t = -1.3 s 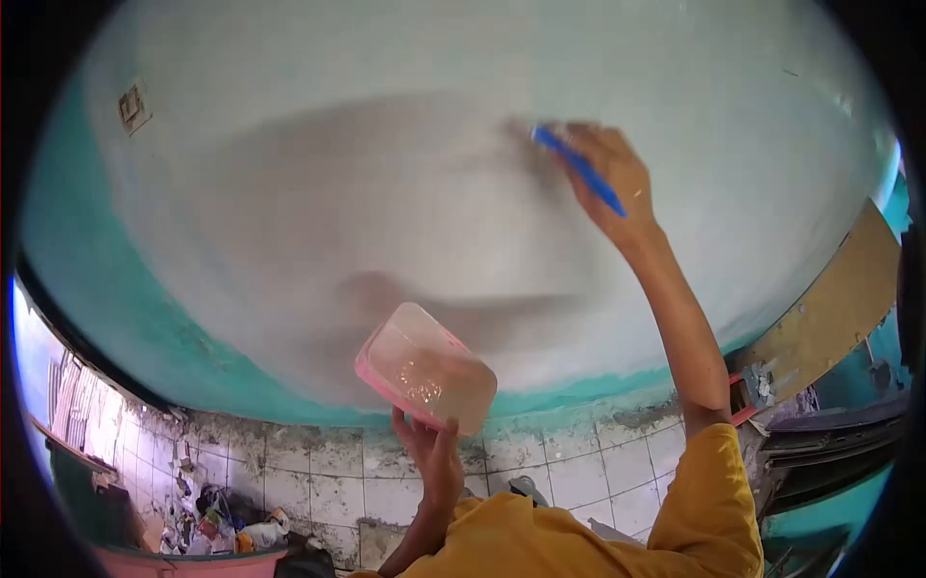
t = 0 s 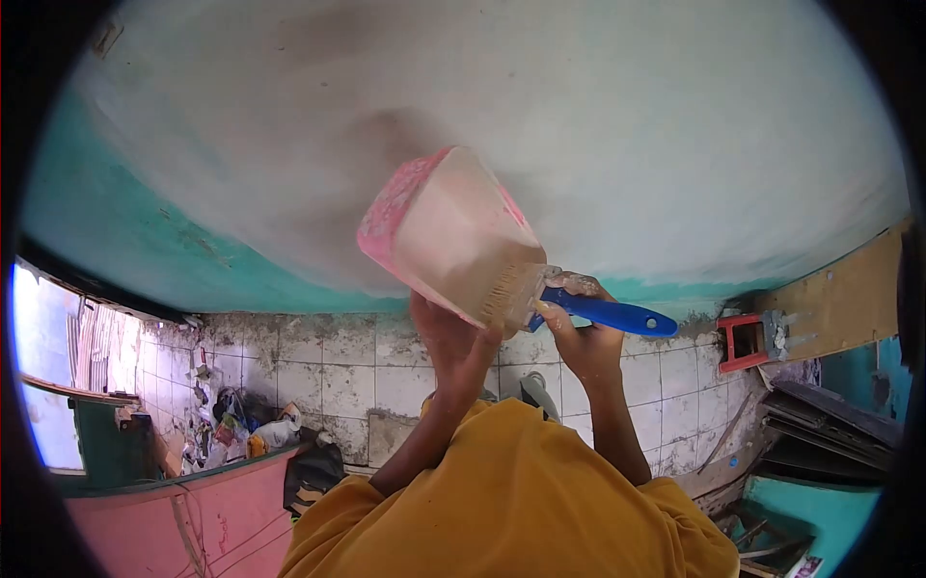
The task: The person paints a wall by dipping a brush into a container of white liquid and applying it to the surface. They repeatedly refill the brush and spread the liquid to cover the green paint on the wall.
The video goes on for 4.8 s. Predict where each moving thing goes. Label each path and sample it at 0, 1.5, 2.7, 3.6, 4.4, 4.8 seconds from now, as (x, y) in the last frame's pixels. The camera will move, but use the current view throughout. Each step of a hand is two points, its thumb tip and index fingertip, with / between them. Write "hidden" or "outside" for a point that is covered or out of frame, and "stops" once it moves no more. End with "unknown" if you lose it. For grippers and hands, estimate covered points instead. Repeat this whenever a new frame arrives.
pink plastic paint container: (454, 238) (448, 284) (321, 208) (332, 178) (349, 176) (327, 200)
blue-handled paintbrush: (567, 301) (641, 282) hidden hidden hidden outside
left hand: (500, 326)/(429, 270) (507, 342)/(435, 320) (349, 268)/(313, 246) (358, 231)/(320, 212) (376, 229)/(335, 211) (348, 252)/(313, 235)
right hand: (540, 308)/(558, 284) (635, 263)/(625, 266) unknown

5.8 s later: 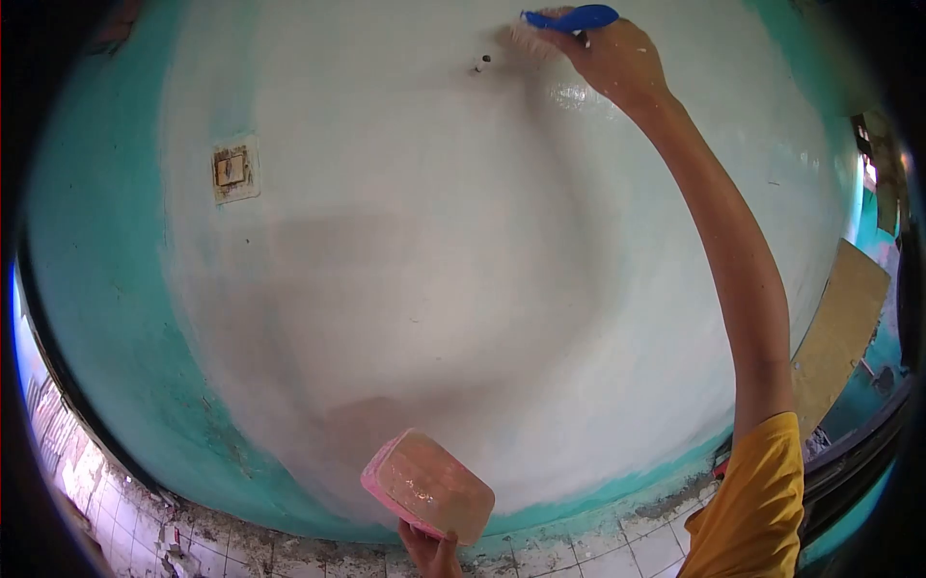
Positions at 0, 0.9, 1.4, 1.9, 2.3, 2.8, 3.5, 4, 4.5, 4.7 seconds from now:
pink plastic paint container: (428, 486) (519, 419) (572, 397) (530, 423) (516, 430) (545, 407) (561, 397) (569, 404) (583, 421) (592, 424)
blue-handled paintbrush: (556, 23) (643, 415) (636, 453) (631, 486) (708, 347) (705, 84) (701, 36) (713, 113) (707, 222) (726, 125)
left hand: (450, 529)/(408, 508) (543, 466)/(500, 440) (590, 459)/(546, 417) (540, 483)/(503, 438) (522, 488)/(492, 440) (563, 462)/(518, 426) (591, 440)/(531, 420) (600, 444)/(541, 426) (607, 464)/(558, 443) (617, 465)/(567, 441)
right hand: (550, 37)/(555, 22) (629, 417)/(633, 397) (619, 457)/(633, 443) (626, 474)/(627, 476) (698, 336)/(709, 324) (695, 90)/(695, 73) (694, 40)/(692, 29) (706, 118)/(699, 104) (706, 229)/(700, 214) (721, 133)/(716, 118)

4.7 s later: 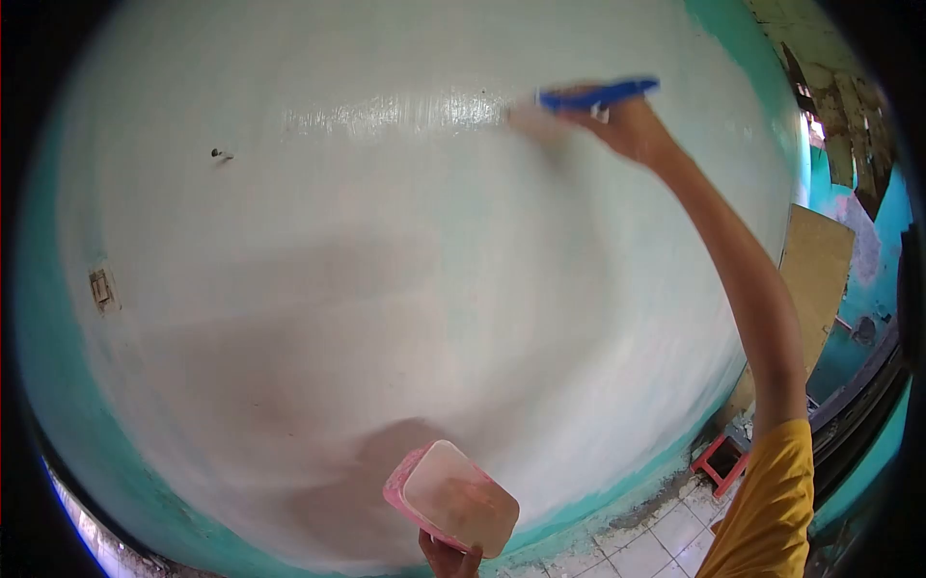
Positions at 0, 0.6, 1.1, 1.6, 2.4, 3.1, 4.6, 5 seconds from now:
pink plastic paint container: (451, 499) (419, 496) (397, 507) (402, 512) (401, 542) (339, 540) (311, 532) (306, 520)
blue-handled paintbrush: (570, 103) (531, 248) (461, 224) (428, 37) (432, 384) (393, 408) (411, 496) outside
left hand: (482, 543)/(427, 515) (436, 544)/(394, 514) (411, 553)/(375, 525) (420, 555)/(381, 529) outside/(384, 559) outside/(323, 549) (316, 576)/(294, 537) (319, 572)/(290, 527)
right hand: (562, 117)/(555, 97) (525, 258)/(511, 239) (463, 230)/(445, 223) (425, 46)/(422, 29) (449, 377)/(424, 364) (409, 414)/(384, 396) (408, 499)/(399, 481) outside/(431, 577)

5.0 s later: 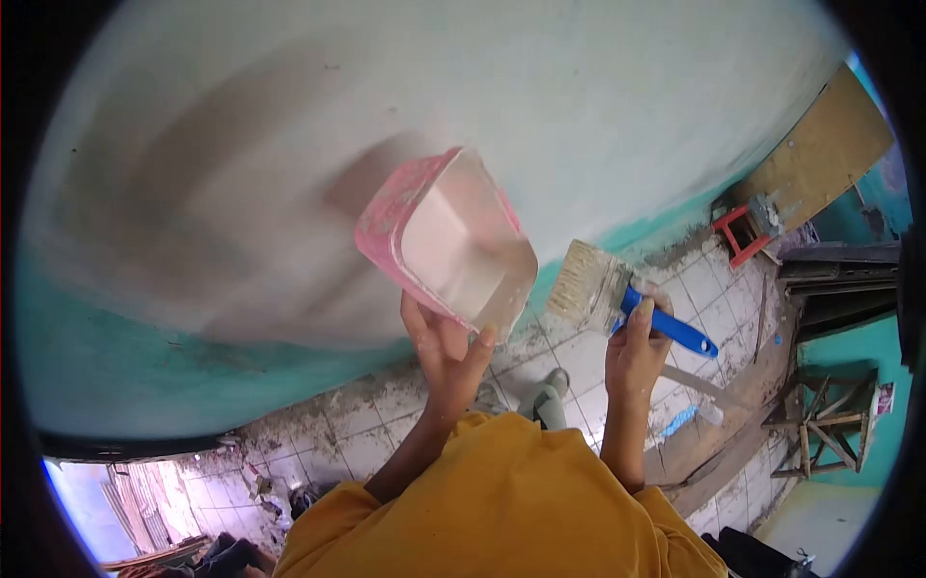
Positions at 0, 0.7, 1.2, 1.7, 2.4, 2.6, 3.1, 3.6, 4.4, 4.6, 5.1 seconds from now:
pink plastic paint container: (447, 243) (481, 268) (467, 270) (479, 266) (439, 269) (434, 272) (438, 272) (435, 274) (442, 285) (446, 285) (456, 290)
blue-handled paintbrush: (631, 301) (601, 354) (623, 316) (600, 197) (614, 163) (566, 243) (630, 150) (609, 184) (610, 190) (610, 189) (598, 212)
left hand: (493, 327)/(417, 270) (527, 358)/(454, 295) (505, 342)/(444, 300) (521, 328)/(459, 294) (467, 335)/(414, 292) (456, 335)/(415, 294) (452, 336)/(416, 292) (449, 341)/(415, 297) (461, 348)/(419, 306) (462, 348)/(419, 305) (472, 352)/(430, 309)
right hand: (640, 305)/(639, 283) (587, 346)/(595, 332) (640, 304)/(621, 304) (617, 201)/(610, 190) (638, 168)/(626, 153) (579, 239)/(574, 234) (650, 160)/(636, 145) (625, 183)/(615, 178) (629, 196)/(616, 189) (626, 208)/(617, 199) (613, 218)/(605, 211)

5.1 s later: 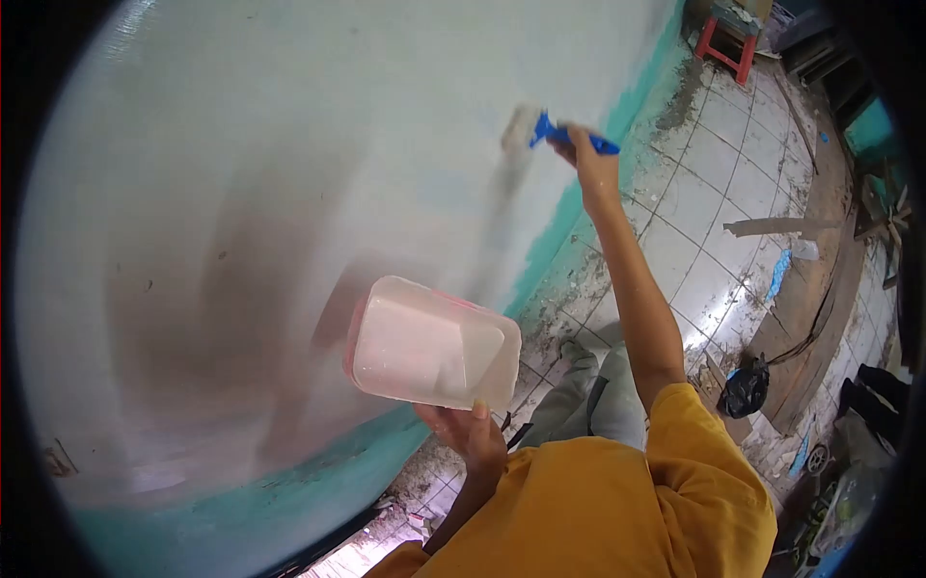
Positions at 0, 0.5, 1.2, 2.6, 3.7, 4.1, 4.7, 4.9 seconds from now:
pink plastic paint container: (433, 342) (431, 344) (425, 351) (387, 364) (385, 361) (377, 364) (371, 371) (369, 370)
blue-handled paintbrush: (553, 133) (563, 195) (544, 209) (502, 200) (470, 186) (503, 224) (449, 184) (507, 241)
left hand: (480, 403)/(422, 373) (478, 402)/(423, 375) (469, 405)/(420, 380) (435, 424)/(387, 389) (440, 418)/(383, 391) (427, 423)/(378, 393) stops
right hand: (573, 128)/(561, 126) (575, 191)/(569, 192) (563, 207)/(555, 204) (530, 206)/(519, 200) (500, 183)/(491, 181) (527, 227)/(521, 222) (494, 192)/(473, 182) (525, 233)/(516, 227)

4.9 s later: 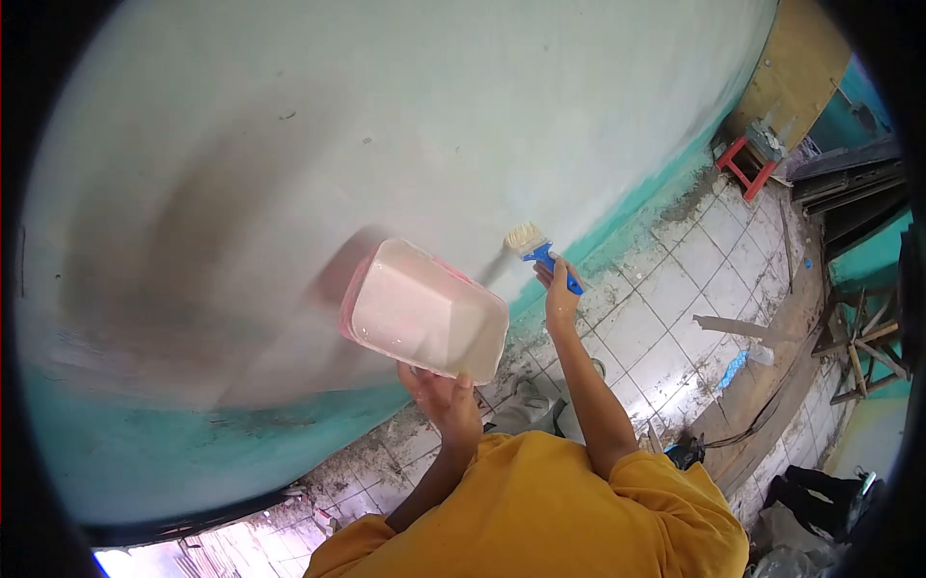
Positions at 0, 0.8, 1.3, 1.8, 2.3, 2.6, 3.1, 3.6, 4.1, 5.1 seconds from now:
pink plastic paint container: (424, 311) (427, 314) (426, 316) (428, 319) (426, 322) (427, 324) (422, 329) (423, 325) (418, 326) (415, 328)
blue-handled paintbrush: (543, 256) (538, 245) (531, 244) (531, 162) (524, 222) (530, 197) (551, 181) (543, 254) (544, 246) (563, 223)
left hand: (466, 374)/(412, 341) (472, 377)/(411, 345) (468, 378)/(413, 348) (471, 380)/(414, 350) (472, 383)/(411, 356) (471, 388)/(413, 357) (467, 389)/(407, 359) (466, 387)/(410, 357) (460, 384)/(402, 355) (451, 385)/(412, 353)
right hand: (562, 254)/(551, 248) (554, 246)/(545, 244) (555, 253)/(542, 246) (575, 186)/(551, 171) (545, 226)/(534, 220) (565, 212)/(547, 203) (582, 191)/(565, 182) (559, 254)/(551, 252) (563, 253)/(553, 245) (581, 225)/(573, 220)

